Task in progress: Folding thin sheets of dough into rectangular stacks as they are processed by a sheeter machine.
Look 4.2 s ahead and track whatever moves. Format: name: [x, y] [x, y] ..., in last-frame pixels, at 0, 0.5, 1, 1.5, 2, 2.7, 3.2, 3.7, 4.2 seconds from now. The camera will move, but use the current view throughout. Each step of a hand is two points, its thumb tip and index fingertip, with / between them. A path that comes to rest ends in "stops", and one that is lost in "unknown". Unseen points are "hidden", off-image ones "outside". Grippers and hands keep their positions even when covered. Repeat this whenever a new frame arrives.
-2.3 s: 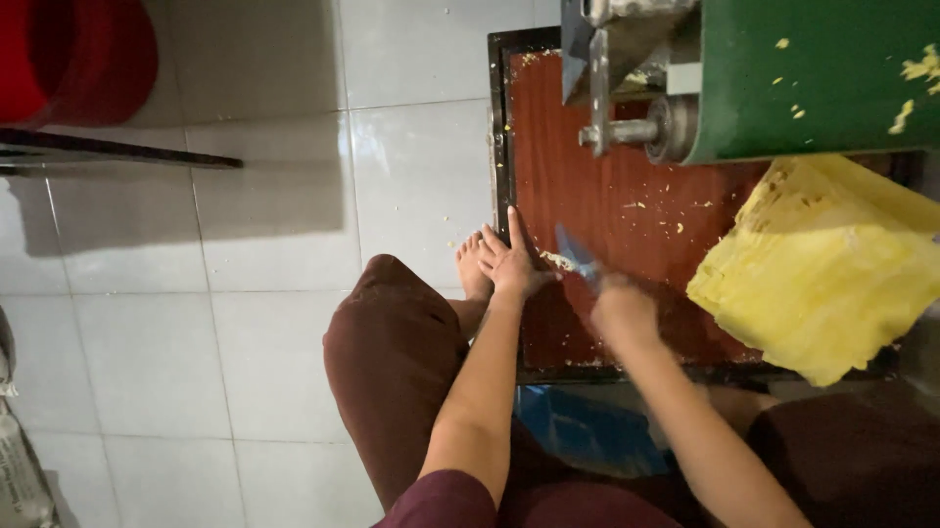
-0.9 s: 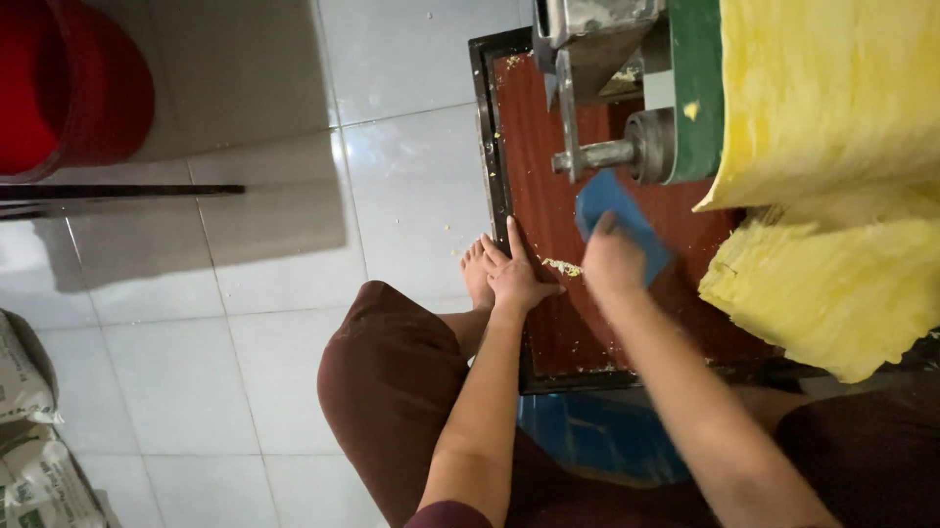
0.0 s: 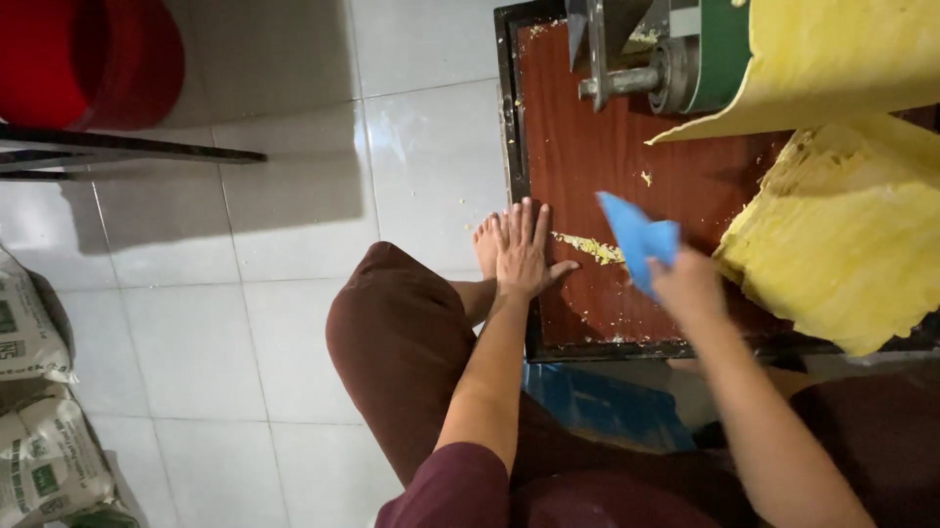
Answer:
blue plastic scraper: [637, 243] [637, 266] [643, 286] outside outside outside [918, 306] [906, 449] [933, 391]
folded stack of yellow dough: [837, 235] [837, 235] [837, 235] [837, 235] [861, 243] [922, 247] outside [857, 242] [901, 236]
small pile of dough scraps: [593, 249] [607, 251] [638, 273] outside outside outside hidden hidden hidden
left hand: [578, 268]/[544, 205] [616, 291]/[604, 220] [632, 230]/[629, 197] [723, 295]/[728, 302] [760, 291]/[824, 304] outside outside [770, 292]/[824, 281] [744, 282]/[741, 267]
right hand: [643, 277]/[653, 273] [635, 279]/[654, 273] [648, 296]/[651, 280] outside outside outside [924, 313]/[910, 307] [915, 473]/[905, 464] [923, 412]/[929, 366]

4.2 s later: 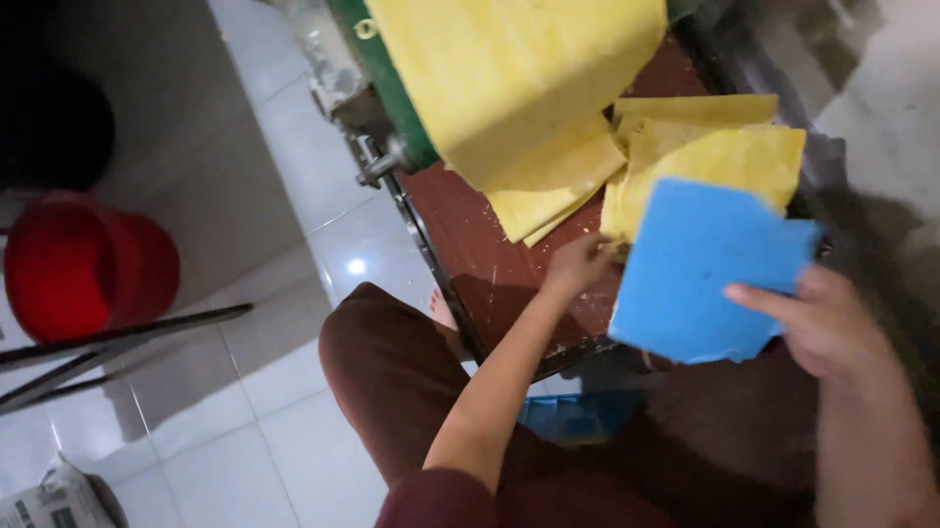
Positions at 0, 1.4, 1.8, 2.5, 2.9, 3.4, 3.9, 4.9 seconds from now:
blue plastic scraper: [705, 271] [547, 301] stops
folded stack of yellow dough: [705, 161] [705, 161] [705, 161] [732, 181] [717, 178] [665, 196] stops
long yellow dough sheet: [521, 95] [567, 95] [540, 72] [540, 72] [540, 72] [540, 72] [547, 96] [569, 124]
left hand: [611, 251]/[613, 241] [520, 240]/[508, 249] [599, 222]/[580, 222] [662, 212]/[622, 216] [595, 245]/[584, 241] [492, 235]/[487, 233] [493, 157]/[487, 139] [533, 225]/[498, 235]
right hand: [729, 292]/[731, 256] [571, 235]/[577, 228] [788, 147]/[770, 185] [777, 274]/[780, 237] [773, 228]/[778, 222] [765, 151]/[745, 148] [651, 70]/[638, 21] [608, 142]/[651, 109]

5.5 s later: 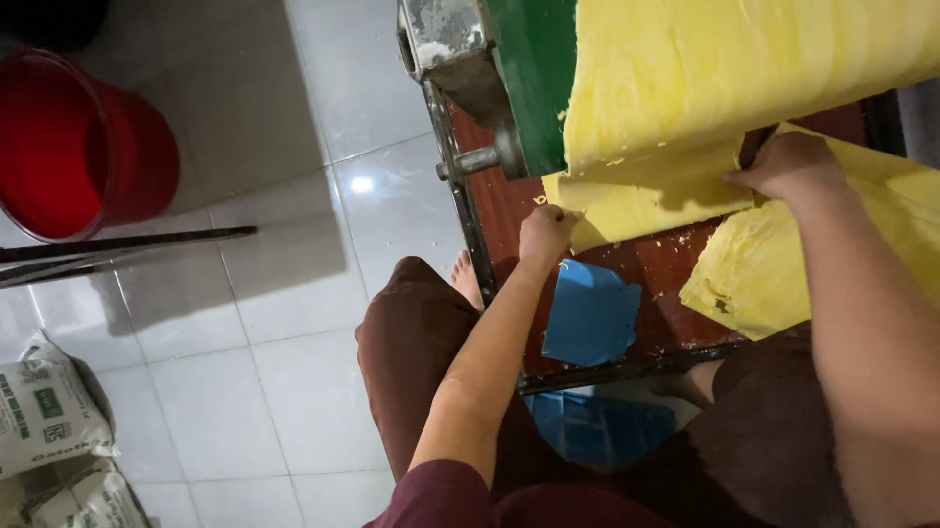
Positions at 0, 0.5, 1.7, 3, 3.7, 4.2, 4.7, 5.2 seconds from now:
long yellow dough sheet: [690, 125] [702, 116] [716, 108] [697, 105] [710, 113] [704, 122] [696, 122] [685, 125]
left hand: [577, 212]/[568, 234] [570, 217]/[548, 198] [619, 216]/[575, 219] [633, 178]/[568, 191] [619, 189]/[559, 226] [618, 234]/[568, 234] [612, 252]/[573, 247] [572, 215]/[540, 193]
right hand: [719, 182]/[758, 191] [733, 193]/[736, 183] [742, 181]/[751, 141] [819, 131]/[794, 79] [775, 152]/[799, 136] [731, 193]/[764, 144] [700, 218]/[741, 210] [747, 203]/[743, 186]

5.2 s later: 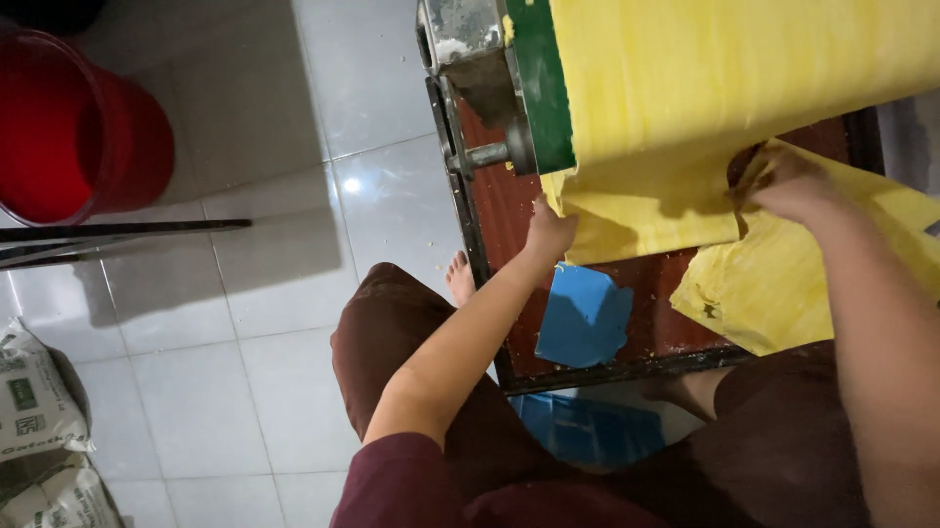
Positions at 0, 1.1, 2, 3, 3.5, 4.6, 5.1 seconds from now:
long yellow dough sheet: [683, 132] [706, 123] [694, 135] [688, 131] [703, 129] [687, 141] [675, 138]
left hand: [571, 216]/[540, 194] [615, 184]/[545, 215] [608, 205]/[562, 228] [590, 186]/[565, 144] [606, 184]/[618, 175] [603, 254]/[562, 254] [573, 263]/[568, 255]
right hand: [740, 209]/[736, 193] [843, 144]/[825, 132] [719, 210]/[763, 202] [746, 218]/[758, 192] [811, 132]/[828, 92] [703, 221]/[749, 205] [688, 222]/[750, 208]

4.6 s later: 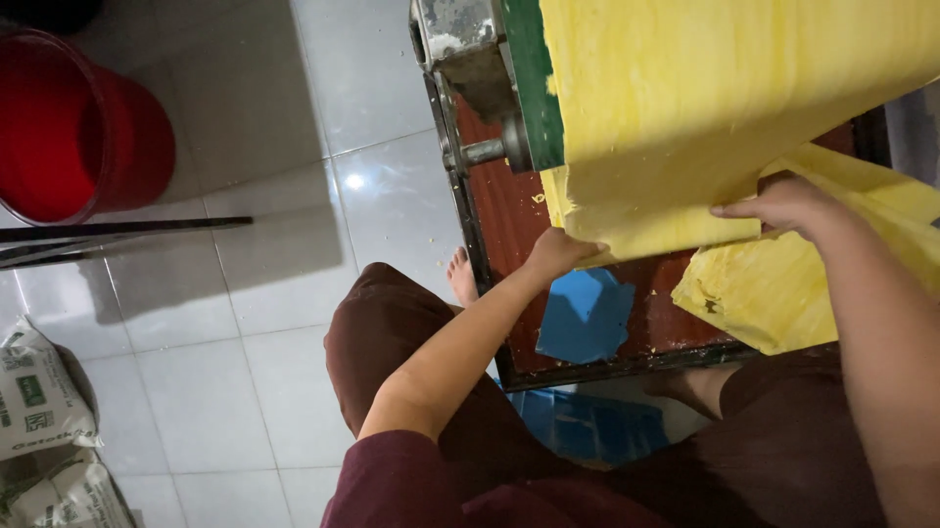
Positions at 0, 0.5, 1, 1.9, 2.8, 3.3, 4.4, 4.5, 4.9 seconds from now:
left hand: [605, 248]/[563, 248] [574, 256]/[570, 248] [596, 184]/[563, 160] [606, 219]/[579, 239] [611, 267]/[600, 235] [582, 262]/[571, 257] [613, 206]/[562, 232] [613, 213]/[555, 233] [612, 240]/[565, 249]
right hand: [706, 213]/[753, 197] [691, 215]/[755, 200] [788, 125]/[808, 55] [759, 177]/[836, 194] [706, 229]/[758, 216] [704, 227]/[770, 188] [727, 185]/[744, 150] [719, 192]/[750, 169] [699, 222]/[736, 203]

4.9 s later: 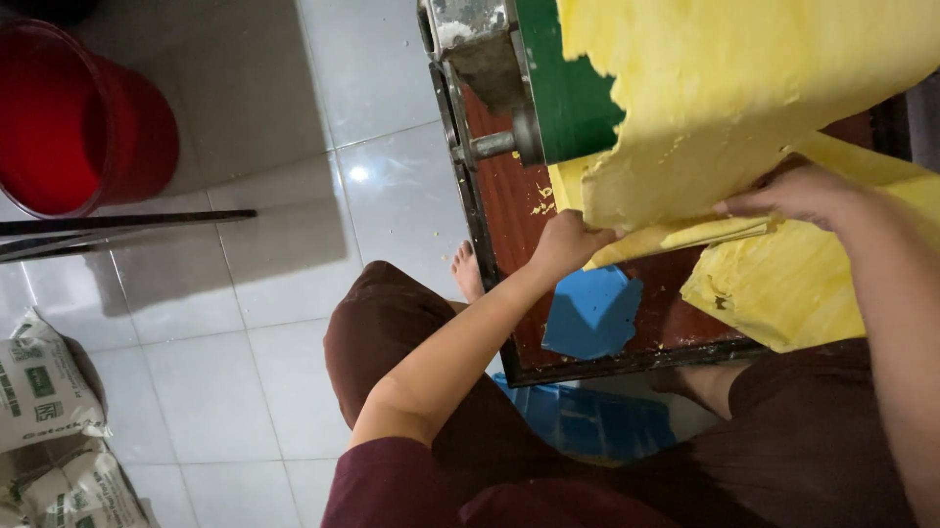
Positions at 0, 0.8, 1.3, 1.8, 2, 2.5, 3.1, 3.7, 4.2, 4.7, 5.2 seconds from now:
long yellow dough sheet: [712, 132] [693, 131] [711, 116] [722, 120] [726, 119] [708, 132] [701, 141] [717, 120] [723, 121] [710, 133] [695, 135]
left hand: [621, 232]/[573, 241] [583, 240]/[580, 225] [616, 185]/[564, 153] [629, 184]/[571, 221] [629, 201]/[570, 224] [625, 236]/[580, 242] [604, 245]/[582, 262] [646, 200]/[597, 189] [633, 191]/[626, 206] [623, 222]/[571, 228] [611, 240]/[577, 253]
right hand: [712, 214]/[750, 194] [688, 223]/[734, 173] [767, 141]/[849, 146] [840, 127]/[841, 122] [830, 149]/[839, 166] [735, 186]/[766, 167] [702, 208]/[770, 196] [877, 133]/[821, 97] [818, 130]/[915, 166] [749, 201]/[809, 138] [718, 221]/[764, 210]

